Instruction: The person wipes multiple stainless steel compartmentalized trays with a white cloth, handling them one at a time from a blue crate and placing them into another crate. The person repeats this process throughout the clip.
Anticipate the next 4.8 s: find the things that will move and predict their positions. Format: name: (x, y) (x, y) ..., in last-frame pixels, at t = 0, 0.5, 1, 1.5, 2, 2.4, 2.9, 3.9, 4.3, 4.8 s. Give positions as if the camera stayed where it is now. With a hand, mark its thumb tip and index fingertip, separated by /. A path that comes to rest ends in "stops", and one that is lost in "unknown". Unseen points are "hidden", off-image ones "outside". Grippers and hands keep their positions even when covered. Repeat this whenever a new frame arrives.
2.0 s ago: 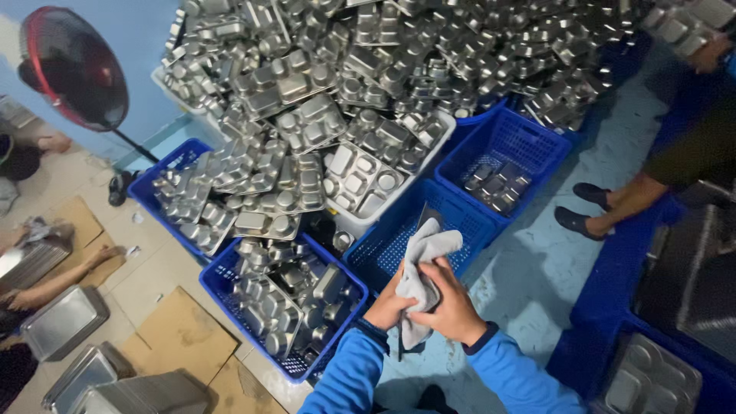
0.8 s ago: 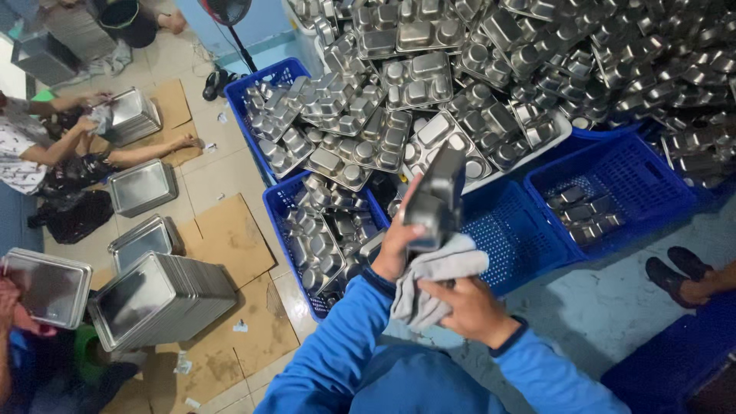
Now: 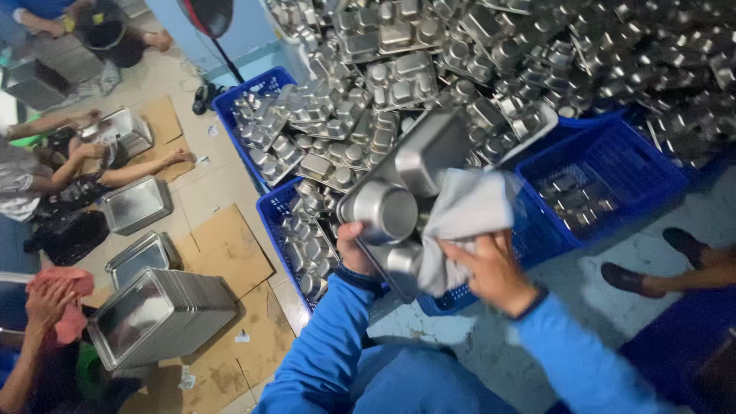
white cloth: (466, 219) (454, 245) (493, 236) (560, 205) (478, 209) (511, 243) (484, 255) (481, 263) (523, 211) (481, 239)
steel compartment tray: (405, 201) (399, 208) (430, 240) (432, 250) (438, 245) (403, 237) (452, 198) (444, 215) (430, 219) (445, 223)
left hand: (358, 226)/(383, 197) (348, 249)/(371, 200) (368, 277)/(399, 230) (361, 292)/(397, 246) (409, 317)/(444, 238) (336, 261)/(362, 222) (419, 285)/(429, 204) (393, 251)/(395, 229) (387, 255)/(396, 233) (398, 265)/(406, 234)
right hand: (471, 266)/(448, 240) (441, 258)/(458, 209) (477, 228)/(490, 187) (593, 211)/(559, 180) (490, 199)/(495, 176) (516, 197)/(502, 195) (506, 242)/(486, 230) (478, 244)/(482, 239) (450, 233)/(484, 203) (470, 229)/(476, 222)

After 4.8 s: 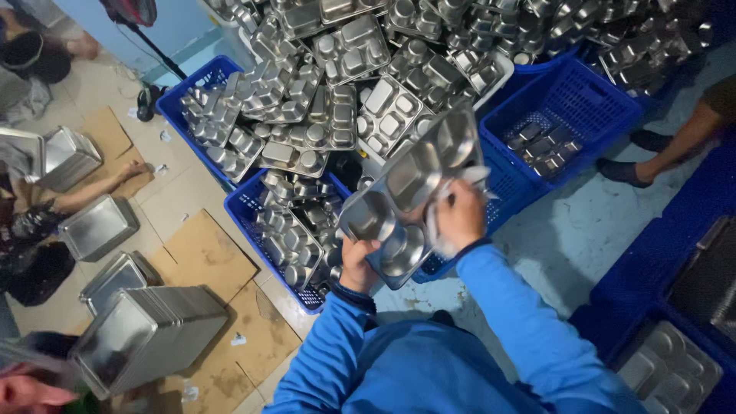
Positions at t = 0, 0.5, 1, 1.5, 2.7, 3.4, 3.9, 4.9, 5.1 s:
white cloth: (451, 207) (446, 178) (434, 170) (415, 201) (514, 251) (447, 301) (472, 247) (451, 232) (444, 218)
steel compartment tray: (412, 195) (411, 219) (432, 219) (435, 218) (427, 203) (421, 259) (440, 247) (424, 211) (424, 211)
left hand: (372, 245)/(376, 212) (377, 256)/(383, 217) (386, 237)/(388, 210) (387, 232)/(391, 206) (325, 202)/(351, 190) (395, 263)/(394, 254) (423, 246)/(419, 247) (441, 238)/(431, 240) (435, 230)/(428, 228)
right hand: (439, 198)/(444, 190) (447, 174)/(453, 143) (419, 220)/(427, 193) (388, 265)/(389, 231) (515, 210)/(510, 196) (466, 265)/(455, 268) (465, 222)/(466, 224) (456, 228)/(454, 228) (451, 220)/(447, 214)

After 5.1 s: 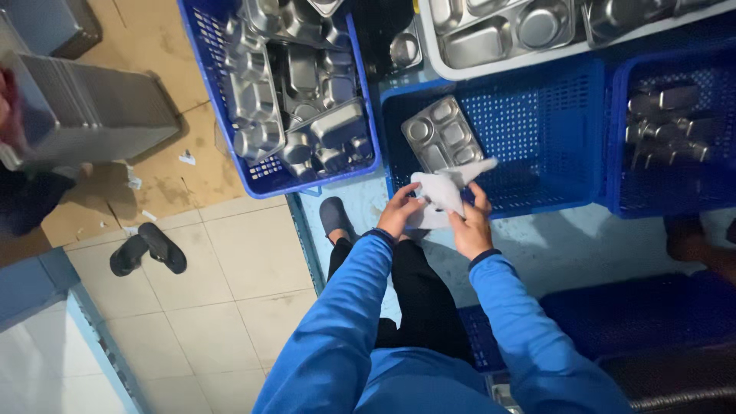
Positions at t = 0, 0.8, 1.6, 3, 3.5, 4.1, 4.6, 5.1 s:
white cloth: (444, 195) (385, 154) (262, 141) outside outside outside outside outside
steel compartment tray: (253, 98) (253, 98) (253, 98) (76, 112) (303, 333) (346, 305) outside (358, 349)
left hand: (421, 202)/(417, 187) (396, 227)/(387, 177) (214, 132)/(233, 139) outside outside outside outside outside
right hand: (451, 210)/(450, 199) (392, 169)/(388, 166) (265, 137)/(266, 125) outside outside outside outside outside

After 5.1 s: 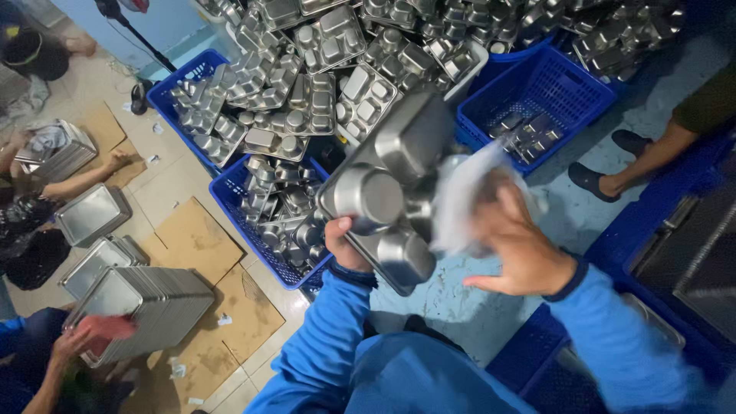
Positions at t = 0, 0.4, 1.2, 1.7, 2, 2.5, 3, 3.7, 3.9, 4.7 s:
white cloth: (471, 198) (453, 207) (507, 171) (514, 230) (541, 165) (473, 180) (401, 306) (517, 212) (488, 232) (476, 170)
steel compartment tray: (389, 190) (416, 184) (392, 193) (428, 227) (437, 241) (397, 245) (373, 199) (439, 180) (425, 183) (418, 225)
left hand: (342, 221)/(370, 187) (375, 272)/(384, 191) (323, 243)/(350, 195) (333, 275)/(361, 216) (376, 301)/(405, 230) (340, 292)/(367, 230) (334, 235)/(350, 197) (373, 216)/(345, 195) (351, 216)/(367, 202) (371, 233)/(377, 202)
right hand: (468, 266)/(454, 219) (437, 246)/(438, 190) (487, 233)/(510, 157) (515, 208)/(511, 167) (542, 180)/(555, 152) (473, 148)/(458, 141) (394, 257)/(387, 232) (494, 212)/(494, 198) (482, 207)/(505, 181) (473, 178)/(470, 150)

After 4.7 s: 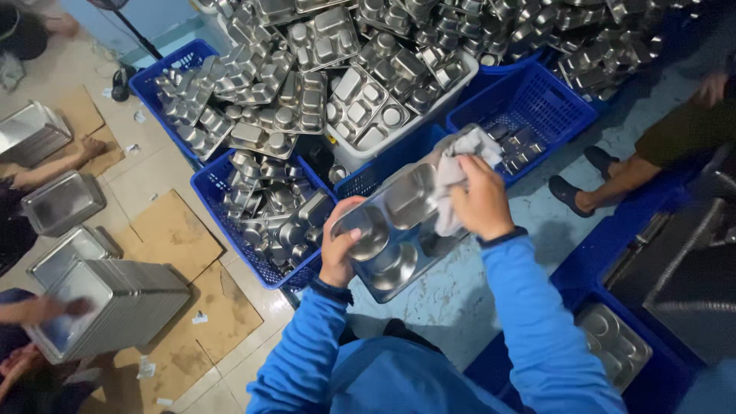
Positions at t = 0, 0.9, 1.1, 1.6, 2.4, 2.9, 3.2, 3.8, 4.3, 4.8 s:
white cloth: (462, 173) (392, 240) (421, 245) (505, 202) (444, 292) (421, 224) (410, 219) (381, 216) (346, 204) (321, 216)
steel compartment tray: (403, 224) (413, 228) (422, 198) (369, 186) (403, 261) (395, 213) (400, 202) stops
left hand: (356, 231)/(363, 200) (377, 224)/(378, 203) (347, 222)/(362, 193) (270, 208)/(300, 190) (364, 261)/(361, 248) (358, 210)/(349, 201) (369, 223)/(355, 215) (378, 216)/(375, 212) (357, 226)/(358, 212) (289, 224)/(281, 226)
right hand: (459, 180)/(458, 152) (395, 266)/(383, 257) (396, 271)/(383, 259) (512, 221)/(518, 187) (440, 276)/(440, 273) (417, 209)/(429, 207) (405, 210)/(414, 207) (386, 223)/(387, 209) (360, 218)/(361, 209) (329, 217)/(326, 207)

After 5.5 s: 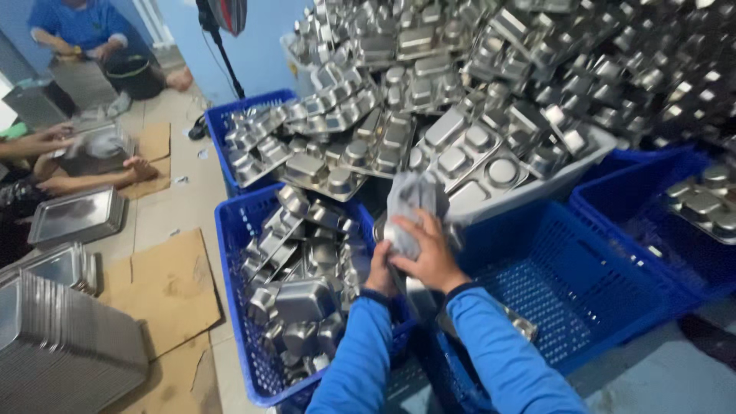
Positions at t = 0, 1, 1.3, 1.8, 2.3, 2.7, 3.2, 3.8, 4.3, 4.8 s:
white cloth: (414, 209) (441, 300) (474, 326) (490, 308) (552, 302) (593, 286) (561, 253) (511, 248) (453, 349) (535, 323)
steel compartment tray: (412, 247) (421, 248) (423, 265) (458, 264) (477, 295) (465, 301) (479, 308) (443, 320) (424, 261) (477, 278)
left hand: (386, 241)/(405, 229) (400, 263)/(419, 253) (386, 263)/(410, 254) (426, 298)/(442, 265) (427, 311)/(453, 281) (424, 326)/(446, 299) (449, 351)/(472, 304) (390, 332)/(416, 294) (374, 286)/(387, 255) (441, 368)/(498, 337)
right hand: (395, 261)/(397, 219) (441, 350)/(429, 309) (457, 343)/(468, 300) (471, 319)/(501, 277) (534, 299)/(559, 267) (649, 297)/(615, 265) (546, 268)/(531, 263) (530, 264)/(523, 249) (466, 342)/(446, 325) (529, 303)/(507, 289)

